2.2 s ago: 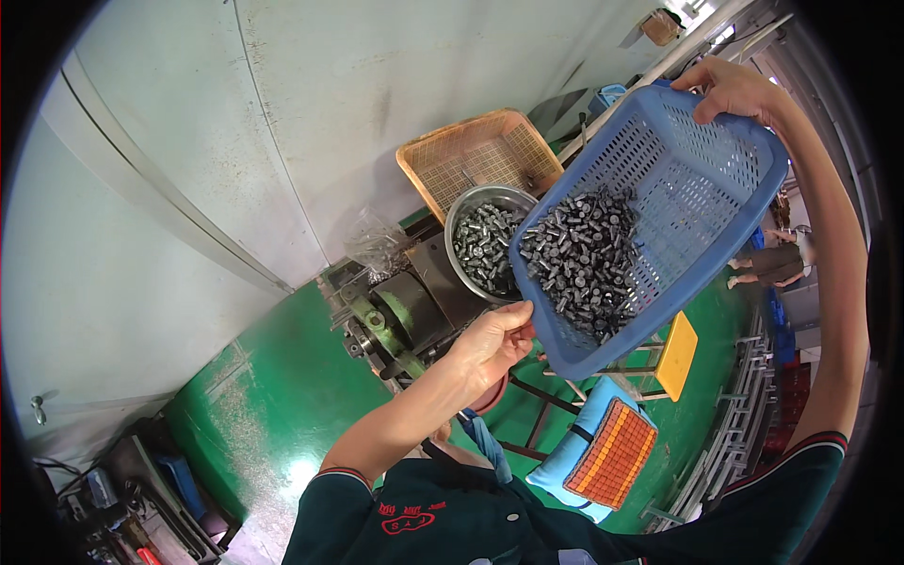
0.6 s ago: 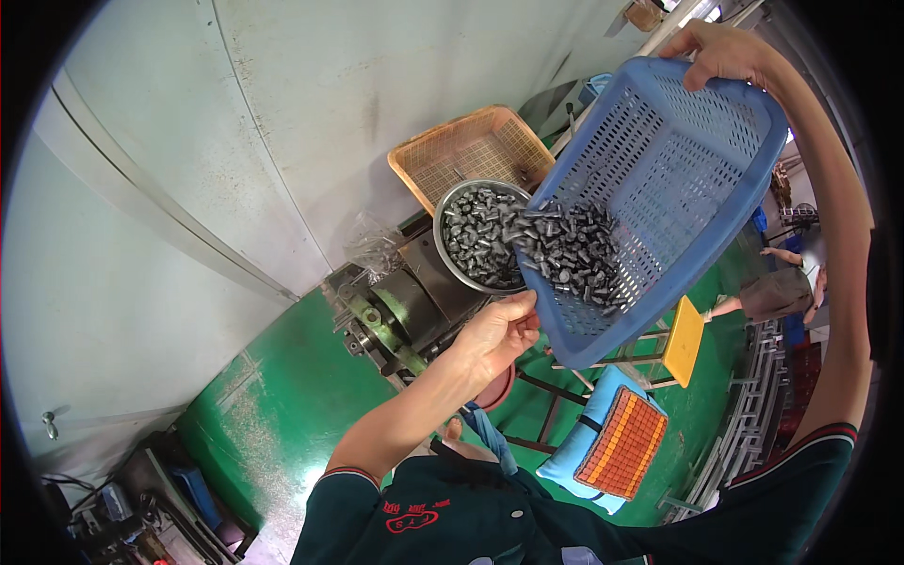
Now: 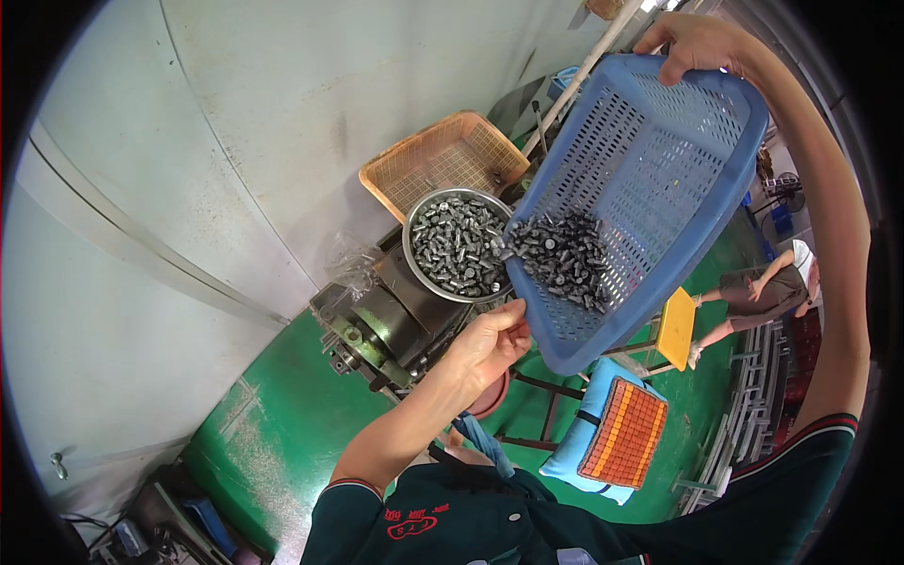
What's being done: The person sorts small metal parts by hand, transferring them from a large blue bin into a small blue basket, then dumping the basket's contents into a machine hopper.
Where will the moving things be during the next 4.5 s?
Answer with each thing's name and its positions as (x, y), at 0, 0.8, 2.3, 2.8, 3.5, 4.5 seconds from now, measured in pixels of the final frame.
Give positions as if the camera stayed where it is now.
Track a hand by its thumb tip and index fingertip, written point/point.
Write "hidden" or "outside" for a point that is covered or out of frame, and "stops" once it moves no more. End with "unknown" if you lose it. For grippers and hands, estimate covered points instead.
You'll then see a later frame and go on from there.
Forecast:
light blue perforated plastic basket: (640, 205) (634, 193) (644, 179) (628, 198) (652, 207) (628, 192)
batch of small metal parts: (559, 257) (548, 245) (540, 217) (546, 240) (565, 246) (537, 248)
left hand: (522, 300)/(528, 301) (501, 288)/(517, 288) (512, 277)/(523, 274) (506, 292)/(518, 291) (528, 298)/(537, 298) (495, 301)/(512, 300)
right hand: (671, 82)/(648, 54) (661, 59)/(638, 36) (676, 65)/(667, 49) (664, 77)/(642, 52) (678, 76)/(658, 50) (658, 44)/(631, 16)

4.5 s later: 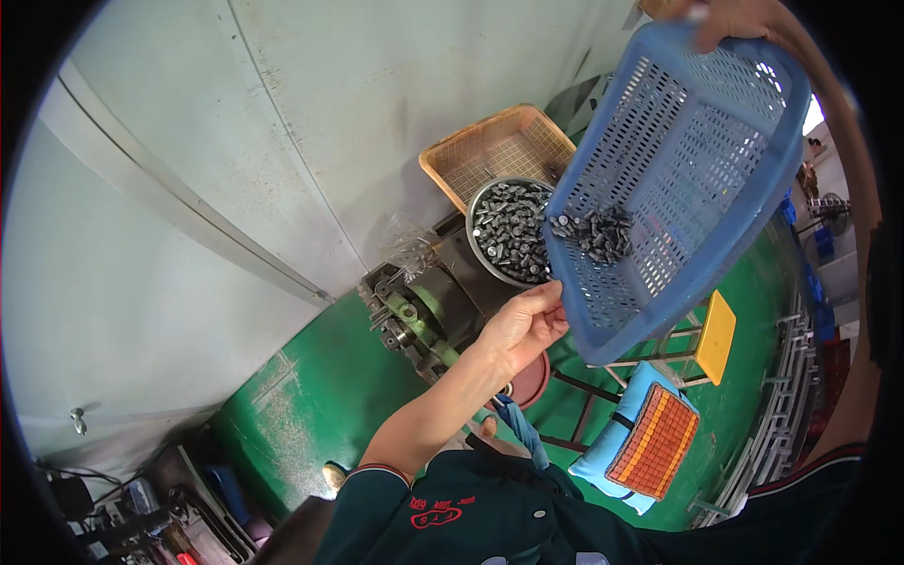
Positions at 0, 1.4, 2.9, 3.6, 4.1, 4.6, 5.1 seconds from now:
light blue perforated plastic basket: (678, 186) (694, 193) (692, 180) (699, 180) (717, 204) (756, 261) (783, 457)
batch of small metal parts: (593, 234) (604, 236) (518, 230) stops
left hand: (551, 283)/(567, 284) (579, 288)/(590, 291) (582, 279)/(590, 282) (582, 279)/(592, 278) (589, 286)/(598, 287) (620, 312)/(623, 313) (716, 436)/(716, 431)
right hand: (704, 51)/(679, 23) (716, 67)/(693, 43) (706, 53)/(650, 14) (715, 50)/(686, 19) (749, 90)/(725, 51) (801, 195)/(791, 152) (806, 453)/(805, 455)

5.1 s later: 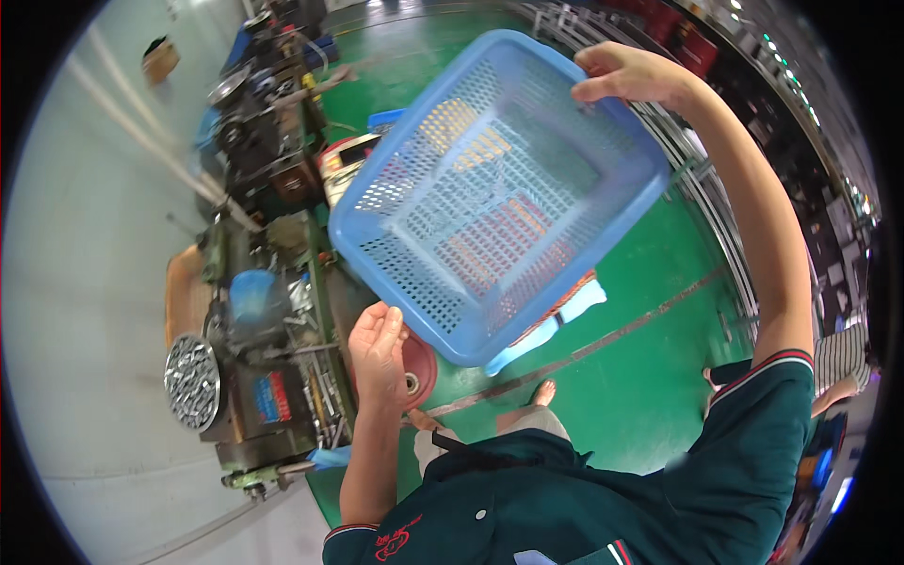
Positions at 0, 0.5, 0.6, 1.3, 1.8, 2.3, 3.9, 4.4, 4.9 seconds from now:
light blue perforated plastic basket: (497, 195) (701, 217) (702, 212) (687, 160) (602, 105) (459, 90) (441, 139) stops
printed paper process card: hidden hidden hidden hidden (404, 140) (404, 140) (403, 144) (400, 121) (418, 98)
left hand: (401, 309)/(403, 299) (600, 237)/(602, 232) (596, 230)/(593, 225) (534, 140)/(535, 141) (490, 86)/(491, 87) (444, 84)/(445, 85) (447, 109)/(445, 109) stops
right hand: (587, 94)/(597, 94) (750, 210)/(751, 213) (748, 206)/(749, 210) (700, 156)/(701, 160) (615, 93)/(618, 95) (469, 72)/(471, 70) (413, 148)/(411, 149) (400, 115)/(399, 116) (416, 91)/(417, 91)

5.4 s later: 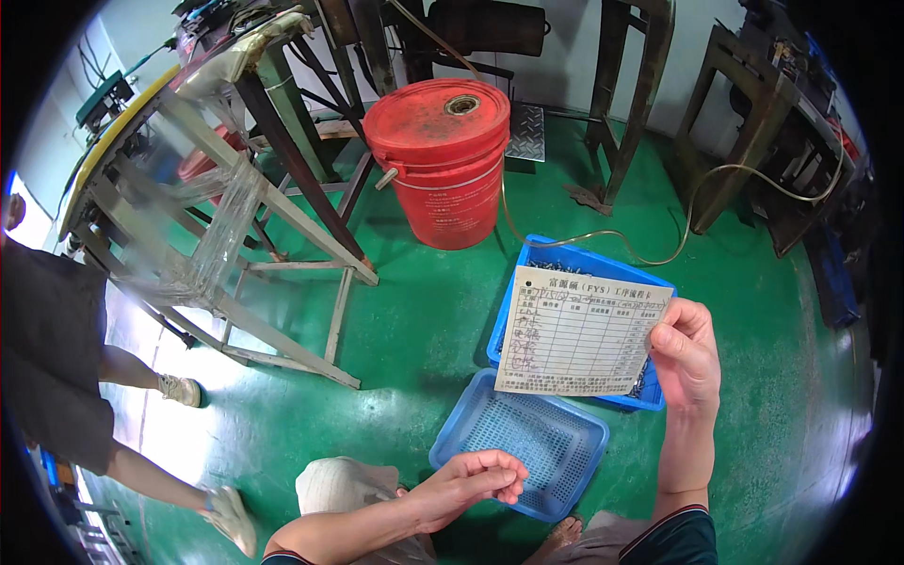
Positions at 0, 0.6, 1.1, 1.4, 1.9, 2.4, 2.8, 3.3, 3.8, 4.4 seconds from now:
printed paper process card: (581, 332) (591, 341) (595, 349) (596, 354) (584, 347) (561, 400) (570, 360) (581, 355) (599, 388) (629, 286)
left hand: (511, 472)/(523, 475) (539, 489)/(548, 487) (548, 498)/(552, 498) (550, 501)/(549, 506) (545, 504)/(536, 510) (535, 512)/(518, 522) (542, 507)/(517, 521) (545, 492)/(514, 517) (531, 489)/(501, 526) (547, 506)/(551, 499)
right hand: (653, 335)/(659, 336) (659, 334)/(664, 334) (662, 337)/(665, 337) (663, 337)/(666, 338) (660, 331)/(660, 331) (655, 361)/(659, 356) (660, 340)/(666, 337) (662, 336)/(666, 336) (656, 340)/(654, 348) (634, 279)/(632, 282)

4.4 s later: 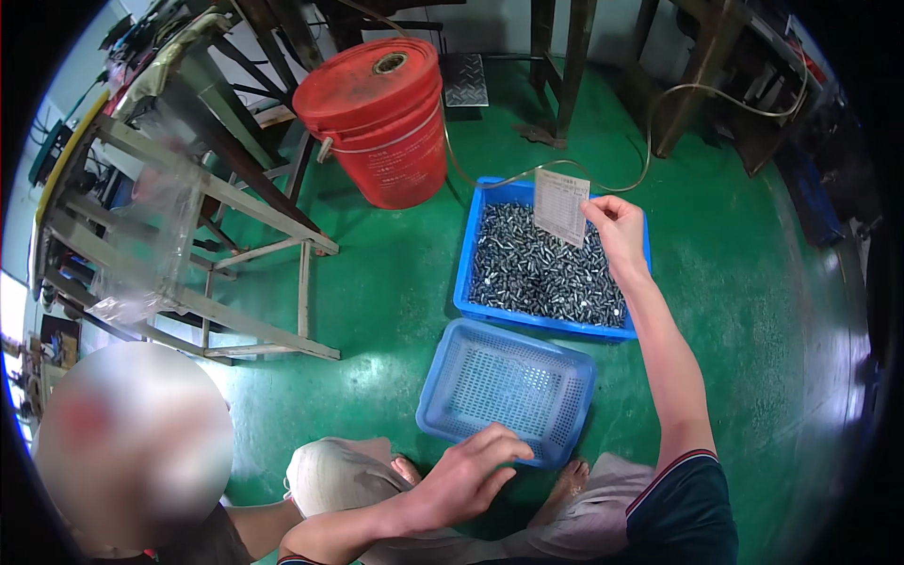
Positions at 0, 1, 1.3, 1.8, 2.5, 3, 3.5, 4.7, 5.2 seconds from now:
printed paper process card: (561, 206) (475, 163) (589, 215) (599, 255) stops
handful of small metal parts: hidden hidden hidden hidden (523, 281) (513, 365) (493, 368) hidden hidden
left hand: (517, 469)/(520, 461) (505, 497)/(515, 478) (493, 487)/(501, 458) (488, 475)/(494, 441) (485, 471)/(491, 435) (484, 474)/(491, 438) (481, 466)/(486, 433) (476, 463)/(481, 427) (470, 446)/(474, 411)
right hand: (581, 204)/(580, 207) (554, 206)/(552, 210) (610, 220)/(611, 222) (506, 299)/(513, 247) (516, 297)/(515, 287) (517, 384)/(507, 375) (524, 268)/(548, 240) (497, 294)/(489, 280) (480, 272)/(484, 244)

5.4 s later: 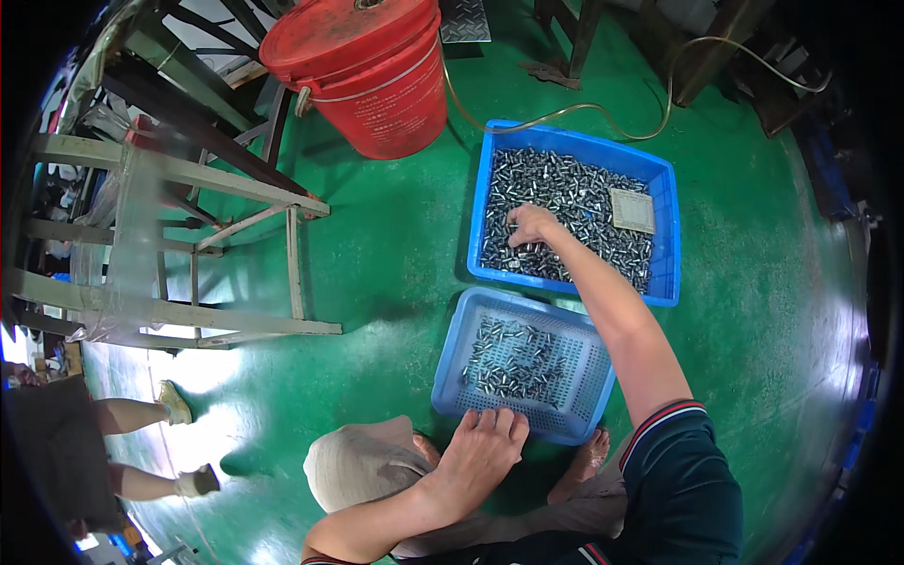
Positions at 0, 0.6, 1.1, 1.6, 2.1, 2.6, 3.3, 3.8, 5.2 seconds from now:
handful of small metal parts: (517, 226) (528, 321) hidden hidden hidden hidden hidden hidden hidden
handful of small metal parts: hidden hidden (542, 229) (551, 247) (540, 307) hidden hidden hidden hidden
handful of small metal parts: hidden hidden hidden hidden hidden hidden (541, 227) (557, 304) hidden
right hand: (515, 246)/(511, 224) (533, 332)/(515, 319) (517, 248)/(537, 213) (538, 252)/(533, 243) (536, 327)/(522, 318) (543, 172)/(564, 143) (530, 239)/(533, 227) (549, 320)/(540, 312) (549, 247)/(540, 240)

